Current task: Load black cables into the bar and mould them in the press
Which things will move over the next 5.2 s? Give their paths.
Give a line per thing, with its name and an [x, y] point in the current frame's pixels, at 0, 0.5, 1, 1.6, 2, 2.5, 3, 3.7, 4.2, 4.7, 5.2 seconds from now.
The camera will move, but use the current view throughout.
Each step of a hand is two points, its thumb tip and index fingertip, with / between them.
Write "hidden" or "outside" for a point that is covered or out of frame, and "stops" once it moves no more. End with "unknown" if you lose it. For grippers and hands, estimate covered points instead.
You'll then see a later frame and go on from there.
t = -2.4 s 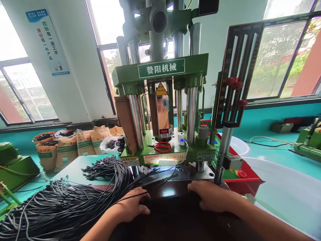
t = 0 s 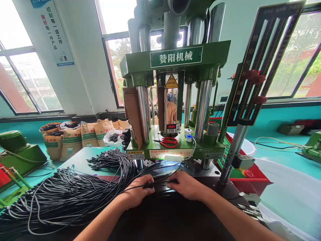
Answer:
small bunch of black cables with metal plugs: [161, 185] [159, 183] [158, 183] [160, 185] [164, 182] [179, 176] [214, 228] [215, 218] [217, 217] [205, 218] [198, 217]
left hand: [153, 190]/[153, 188] [152, 190]/[152, 186] [152, 184]/[150, 184] [154, 195]/[154, 186] [152, 186]/[153, 181] [155, 185]/[153, 180] outside [227, 224]/[228, 226] [228, 224]/[220, 221] [222, 232]/[210, 217] [215, 228]/[202, 220]
right hand: [168, 186]/[168, 189] [166, 189]/[167, 194] [165, 190]/[166, 193] [165, 189]/[162, 189] [180, 190]/[175, 183] [228, 181]/[223, 182] [244, 215]/[220, 208] [217, 200]/[219, 201] [211, 190]/[214, 195] [200, 182]/[196, 194] [176, 174]/[176, 174]

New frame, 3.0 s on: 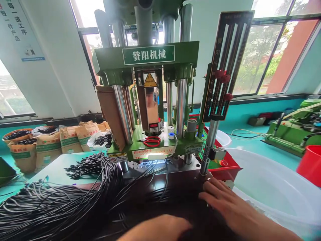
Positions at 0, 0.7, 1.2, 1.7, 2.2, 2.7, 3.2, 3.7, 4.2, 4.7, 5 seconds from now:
slotted metal loading bar: hidden hidden hidden hidden hidden hidden [198, 190] [197, 188] [199, 189] [200, 196] [199, 197]
small bunch of black cables with metal plugs: [193, 221] [194, 210] [196, 210] [186, 213] [178, 213] [187, 214] [194, 218] [197, 222] stops
left hand: outside/[197, 240] [203, 215]/[205, 216] [204, 215]/[199, 213] [200, 224]/[190, 211] [192, 222]/[183, 215] [196, 225]/[191, 216] [200, 227]/[198, 222] outside/[199, 227] [206, 224]/[199, 224] [209, 225]/[202, 227] [210, 223]/[206, 232]
right hand: [218, 203]/[199, 200] [196, 193]/[198, 194] [191, 185]/[193, 189] [181, 178]/[179, 191] [160, 173]/[161, 173] unknown

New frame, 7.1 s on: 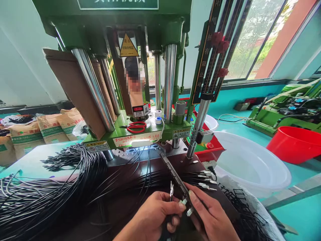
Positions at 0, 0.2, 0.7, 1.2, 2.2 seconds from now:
slotted metal loading bar: [182, 187] [181, 189] [187, 192] [182, 192] [188, 194]
small bunch of black cables with metal plugs: [175, 201] [174, 201] [168, 194] [172, 197] [167, 191]
left hand: [187, 208]/[180, 208] [188, 208]/[179, 206] [180, 204]/[177, 196] [184, 207]/[180, 204] [175, 191]/[169, 188]
right hand: [189, 191]/[180, 185] [189, 195]/[180, 185] [194, 196]/[184, 188] [189, 197]/[179, 190] [194, 198]/[185, 190]

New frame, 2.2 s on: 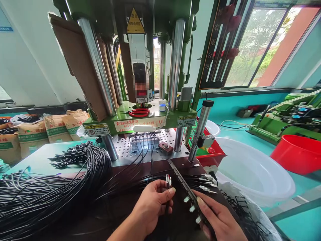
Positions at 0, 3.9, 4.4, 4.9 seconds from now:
slotted metal loading bar: [190, 194] hidden hidden [172, 205]
small bunch of black cables with metal plugs: [169, 190] [172, 204] [170, 213] [167, 222]
small bunch of black cables with moulded ends: [144, 158] [144, 158] [144, 158] [138, 165]
left hand: [177, 190]/[171, 188] [172, 189]/[170, 198] [163, 191]/[164, 189] [136, 188]/[143, 178]

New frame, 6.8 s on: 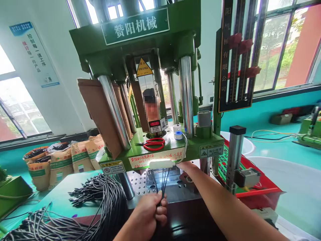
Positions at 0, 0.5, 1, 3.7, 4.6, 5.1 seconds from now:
slotted metal loading bar: hidden [162, 187] [161, 206] [157, 209] [157, 209] hidden
small bunch of black cables with metal plugs: hidden hidden hidden [162, 197] [164, 202] [173, 197]
right hand: [172, 156]/[173, 153] [172, 165]/[173, 166] [183, 194]/[182, 201] unknown

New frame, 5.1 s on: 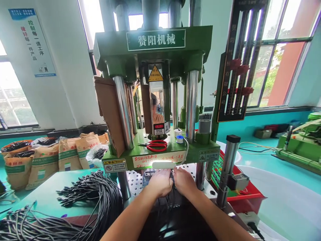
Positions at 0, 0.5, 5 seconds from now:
small bunch of black cables with metal plugs: [171, 199] [167, 203] [167, 207]
left hand: [172, 179]/[172, 171] [168, 176]/[168, 174] [149, 237]/[143, 223]
right hand: [173, 173]/[174, 171] [166, 175]/[167, 173] [189, 200]/[188, 193]

